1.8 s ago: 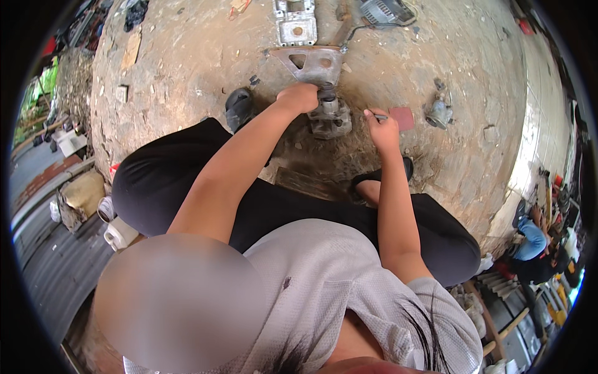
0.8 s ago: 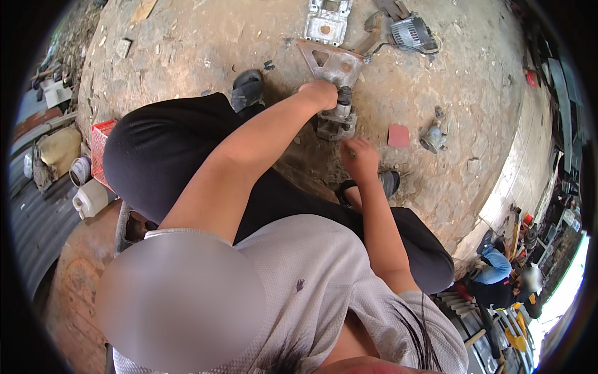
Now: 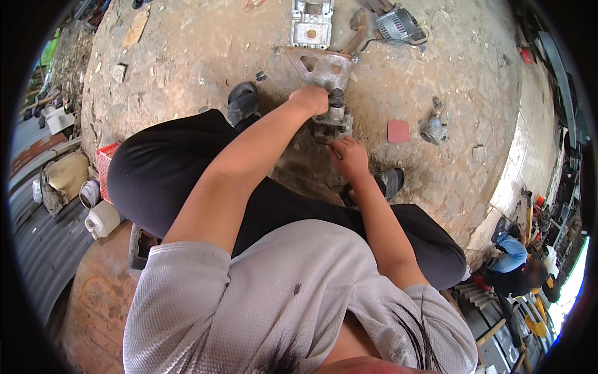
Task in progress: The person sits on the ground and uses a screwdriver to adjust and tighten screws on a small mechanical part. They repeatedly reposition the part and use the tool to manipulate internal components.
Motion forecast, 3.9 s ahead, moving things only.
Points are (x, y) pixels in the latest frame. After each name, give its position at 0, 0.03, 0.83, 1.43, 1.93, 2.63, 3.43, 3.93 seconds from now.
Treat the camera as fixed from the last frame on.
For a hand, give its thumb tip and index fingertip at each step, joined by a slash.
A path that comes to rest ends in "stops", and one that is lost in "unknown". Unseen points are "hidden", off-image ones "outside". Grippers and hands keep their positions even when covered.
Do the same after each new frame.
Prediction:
thin metal screwdriver: (334, 150) (334, 149) (338, 140) (336, 145) (335, 148) (333, 147) (333, 142) (345, 143)

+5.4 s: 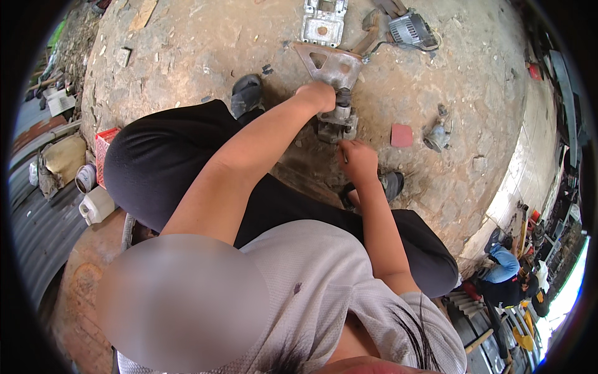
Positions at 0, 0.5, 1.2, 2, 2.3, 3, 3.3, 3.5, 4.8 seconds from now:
thin metal screwdriver: (343, 152) (350, 146) (349, 147) (335, 160) (339, 159) (355, 156) (358, 154) (355, 158) (376, 143)
left hand: (326, 102)/(325, 100) (325, 102)/(325, 100) (325, 101)/(324, 99) (326, 101)/(326, 99) (326, 102)/(325, 100) (325, 101)/(324, 99) (325, 102)/(325, 99) (326, 101)/(325, 99) (330, 115)/(329, 109)
right hand: (342, 150)/(342, 146) (345, 145)/(345, 140) (344, 144)/(344, 141) (332, 162)/(328, 154) (338, 159)/(334, 154) (353, 157)/(350, 152) (355, 155)/(354, 148) (353, 157)/(352, 152) (371, 135)/(367, 134)

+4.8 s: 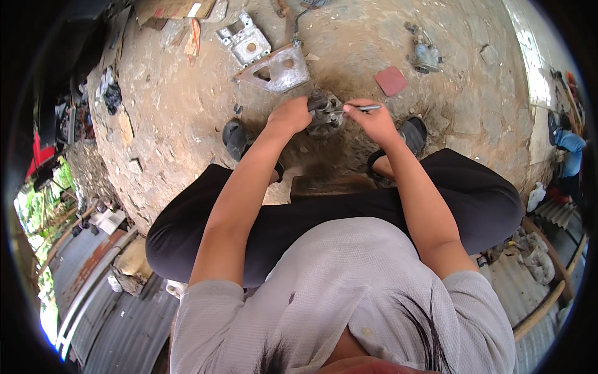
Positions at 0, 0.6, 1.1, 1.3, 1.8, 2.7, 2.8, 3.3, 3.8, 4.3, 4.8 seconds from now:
thin metal screwdriver: (358, 109) (373, 102) (371, 107) stops
right hand: (346, 106)/(345, 106) (361, 103)/(360, 102) (363, 101)/(363, 99) (360, 100)/(360, 99) (356, 102)/(354, 102) stops

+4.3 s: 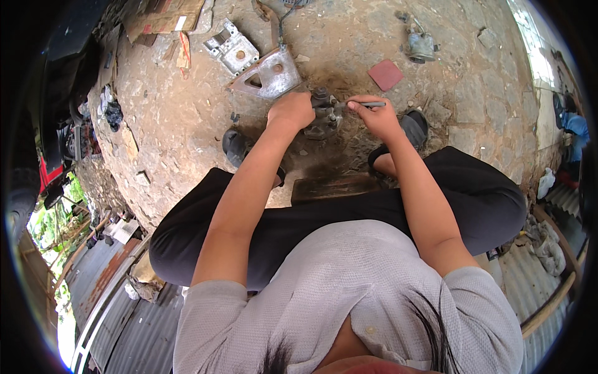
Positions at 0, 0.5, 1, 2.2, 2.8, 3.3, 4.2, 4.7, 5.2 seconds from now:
thin metal screwdriver: (361, 104) (361, 102) (361, 102) (376, 95) (362, 100) stops
right hand: (351, 103)/(350, 102) (349, 102)/(349, 100) (350, 102)/(350, 100) (363, 92)/(363, 91) (359, 88)/(350, 96) (357, 91)/(354, 100) stops

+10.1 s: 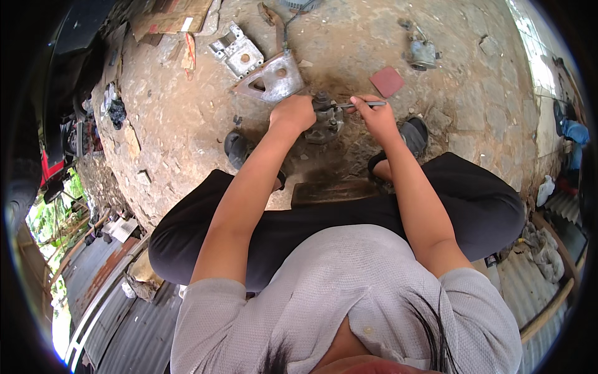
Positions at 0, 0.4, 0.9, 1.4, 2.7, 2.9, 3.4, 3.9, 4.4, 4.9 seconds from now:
thin metal screwdriver: (360, 104) (360, 106) (366, 100) (365, 97) (360, 96) (370, 91) (363, 96) (359, 95) (367, 92) (366, 96)
right hand: (352, 100)/(351, 104) (351, 102)/(349, 104) (360, 93)/(357, 96) (360, 91)/(356, 93) (350, 94)/(349, 93) (358, 88)/(358, 89) (355, 91)/(355, 92) (352, 90)/(353, 92) (358, 86)/(358, 90) (355, 91)/(358, 93)

